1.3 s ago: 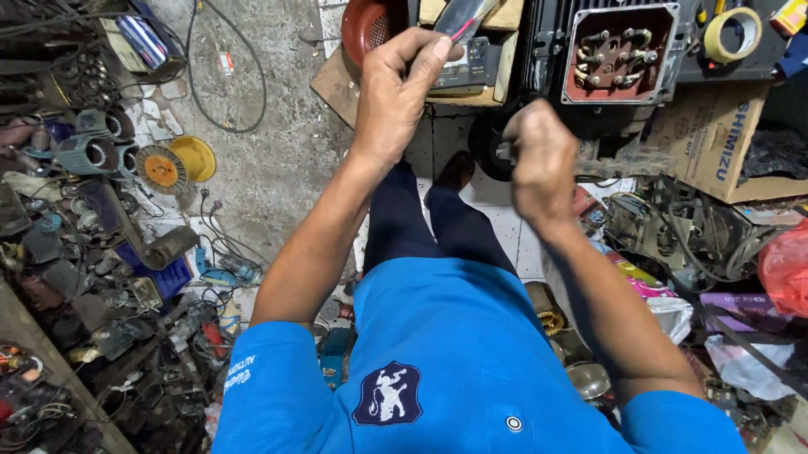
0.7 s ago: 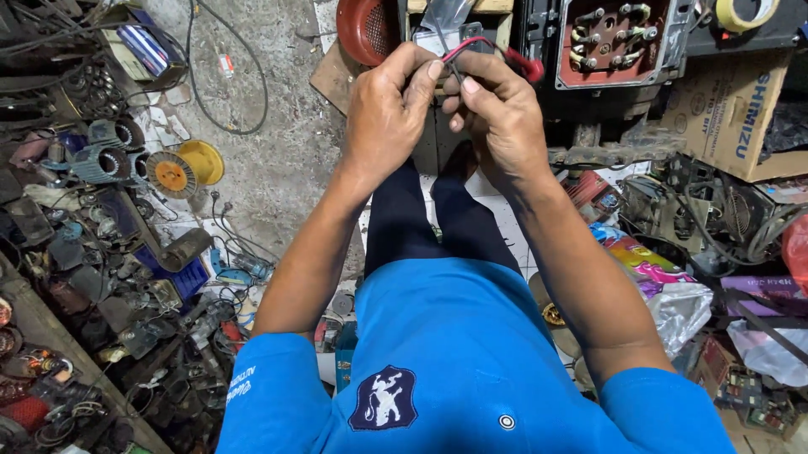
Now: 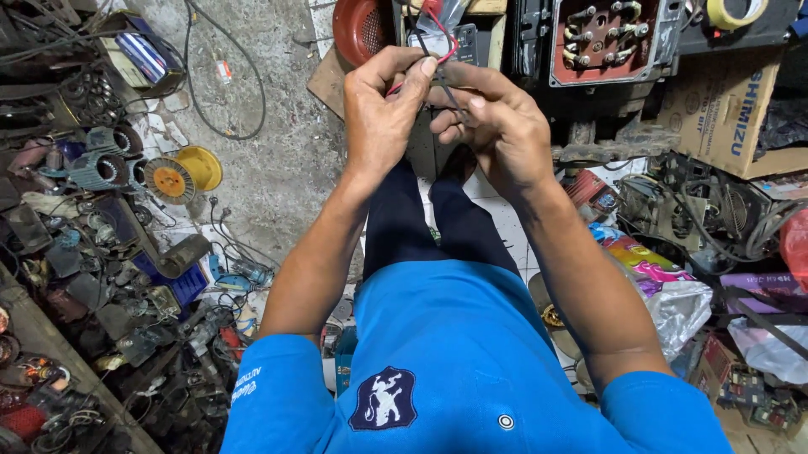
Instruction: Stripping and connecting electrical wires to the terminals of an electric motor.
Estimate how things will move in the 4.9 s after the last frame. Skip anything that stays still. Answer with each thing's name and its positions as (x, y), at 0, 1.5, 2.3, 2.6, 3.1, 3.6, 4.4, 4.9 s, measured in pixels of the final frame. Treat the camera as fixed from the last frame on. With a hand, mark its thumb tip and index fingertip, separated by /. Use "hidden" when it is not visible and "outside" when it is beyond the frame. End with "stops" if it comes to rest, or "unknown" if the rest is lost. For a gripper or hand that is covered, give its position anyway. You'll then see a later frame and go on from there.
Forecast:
red and black wire bundle: (442, 50) (439, 82) (448, 89) (451, 91) (450, 71) (470, 105) (470, 97) (471, 81)
left hand: (431, 66)/(432, 59) (438, 82)/(441, 59) (437, 90)/(455, 74) (436, 97)/(454, 81) (443, 106)/(459, 93) (459, 102)/(471, 83) (473, 113)/(469, 90) (451, 106)/(455, 88)
right hand: (475, 103)/(450, 69) (457, 101)/(451, 95) (459, 88)/(462, 76) (465, 89)/(459, 85) (461, 94)/(454, 84) (495, 82)/(489, 85) (472, 87)/(467, 99) (487, 83)/outside

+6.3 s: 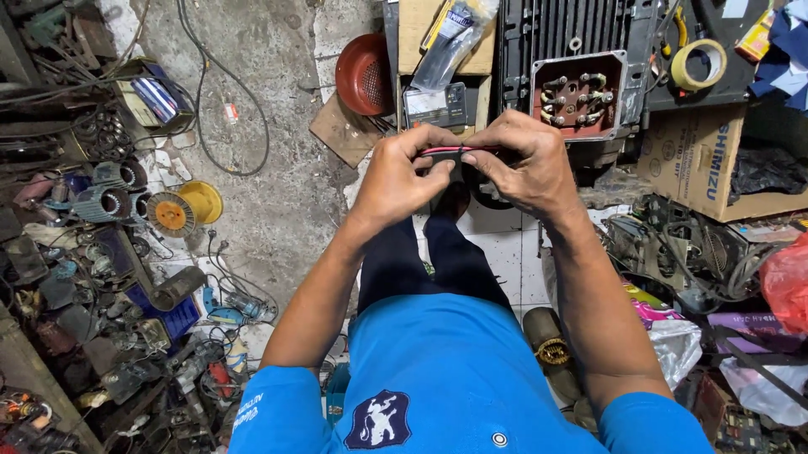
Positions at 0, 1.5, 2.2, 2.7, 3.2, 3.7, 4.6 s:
red and black wire bundle: (451, 150) (472, 159) (481, 159) (490, 143) (485, 138) (459, 93) (483, 90)
orange-handled scissors: (665, 49) (665, 49) (665, 49) (665, 49) (665, 49) (641, 66) (700, 43)
left hand: (453, 170)/(459, 141) (454, 166)/(460, 159) (469, 165)/(463, 154) (473, 148)/(472, 160) (468, 138)/(467, 133) (447, 106)/(446, 101) (473, 85)/(479, 80)
right hand: (466, 152)/(466, 145) (475, 158)/(467, 150) (470, 156)/(470, 163) (462, 170)/(463, 175) (651, 74)/(658, 70) (639, 78)/(636, 82) (674, 59)/(691, 61)

